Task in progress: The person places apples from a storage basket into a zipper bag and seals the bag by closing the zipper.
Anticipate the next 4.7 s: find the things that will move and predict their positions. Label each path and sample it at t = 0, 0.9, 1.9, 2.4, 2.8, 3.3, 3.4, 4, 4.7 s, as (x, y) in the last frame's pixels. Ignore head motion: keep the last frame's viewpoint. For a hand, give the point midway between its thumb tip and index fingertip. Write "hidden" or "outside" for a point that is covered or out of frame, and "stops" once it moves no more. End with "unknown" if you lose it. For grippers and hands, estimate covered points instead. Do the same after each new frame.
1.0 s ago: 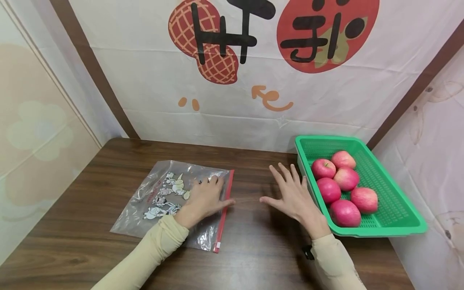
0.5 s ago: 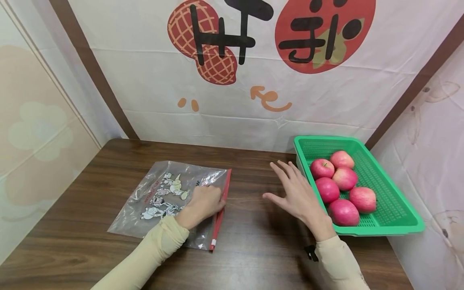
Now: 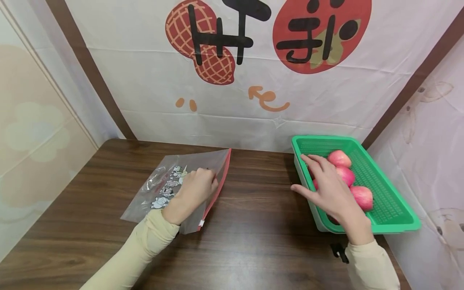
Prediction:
clear zipper bag with red seal: (180, 190) (194, 184) (202, 179) (213, 176) (213, 176) (214, 178) (215, 178) (219, 184) (220, 190)
red apple: (341, 211) (341, 211) (341, 211) (339, 210) (339, 209) (340, 204) (342, 201) (334, 176) (307, 160)
left hand: (202, 182) (210, 176) (209, 167) (208, 158) (208, 157) (211, 161) (212, 161) (218, 165) (221, 168)
right hand: (288, 172) (325, 180) (323, 196) (322, 205) (323, 208) (325, 202) (327, 198) (320, 174) (294, 160)

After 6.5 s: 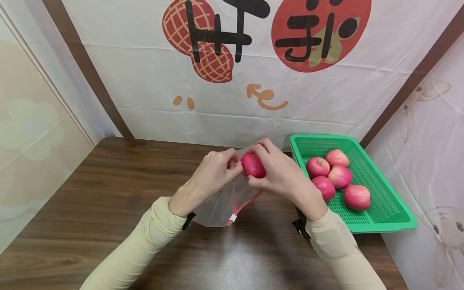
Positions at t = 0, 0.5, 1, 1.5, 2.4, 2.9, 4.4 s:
red apple: (255, 164) (253, 163) (248, 173) (226, 201) (225, 204) stops
right hand: (240, 166) (238, 162) (236, 160) (249, 155) (274, 153) (282, 155) (311, 174)

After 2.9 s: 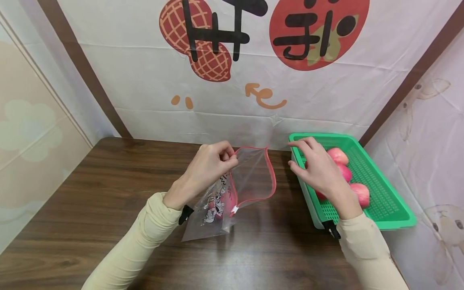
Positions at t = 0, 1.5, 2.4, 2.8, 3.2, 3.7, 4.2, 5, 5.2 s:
red apple: (321, 192) (321, 192) (322, 187) (321, 185) (321, 186) (321, 186) (323, 182) (326, 180) (326, 178)
right hand: (281, 154) (310, 173) (305, 180) (304, 185) (304, 185) (305, 185) (309, 181) (311, 176) (311, 176)

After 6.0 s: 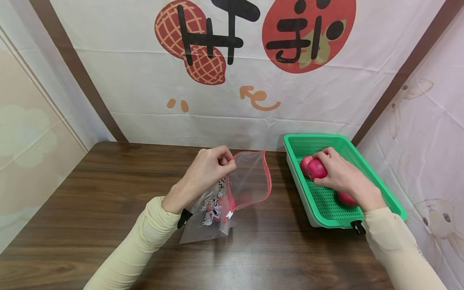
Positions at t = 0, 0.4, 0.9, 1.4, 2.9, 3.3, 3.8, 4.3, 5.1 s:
red apple: (318, 169) (313, 164) (306, 158) (298, 156) (273, 153) (268, 155) (263, 158) (256, 159) (254, 159)
right hand: (304, 170) (299, 164) (293, 158) (285, 155) (259, 155) (255, 156) (249, 158) (243, 160) (240, 160)

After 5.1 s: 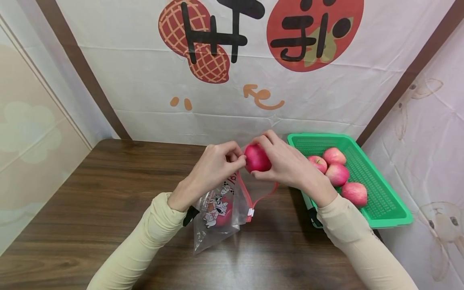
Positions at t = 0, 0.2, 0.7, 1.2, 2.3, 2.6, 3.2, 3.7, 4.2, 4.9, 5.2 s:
clear zipper bag with red seal: (228, 201) (227, 201) (226, 197) (230, 196) (231, 193) stops
red apple: (220, 213) (218, 213) (213, 217) (219, 217) (217, 226) stops
red apple: (257, 159) (256, 158) (254, 156) (253, 155) (233, 197) stops
left hand: (233, 161) (232, 159) (231, 154) (232, 152) (227, 149) (225, 149) (227, 150) (226, 151) stops
right hand: (243, 160) (242, 159) (240, 156) (238, 155) (252, 149) (265, 146) (286, 146) (299, 145) (303, 146) (305, 151) (303, 152)

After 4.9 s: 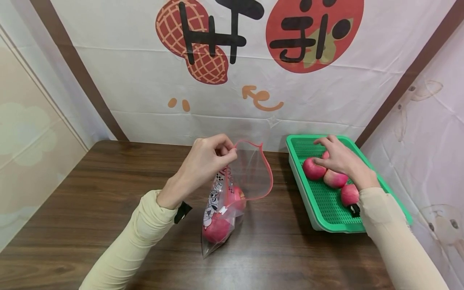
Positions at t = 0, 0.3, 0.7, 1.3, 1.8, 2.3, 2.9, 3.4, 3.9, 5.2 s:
right hand: (304, 152) (302, 153) (301, 156) (300, 160) (298, 163) stops

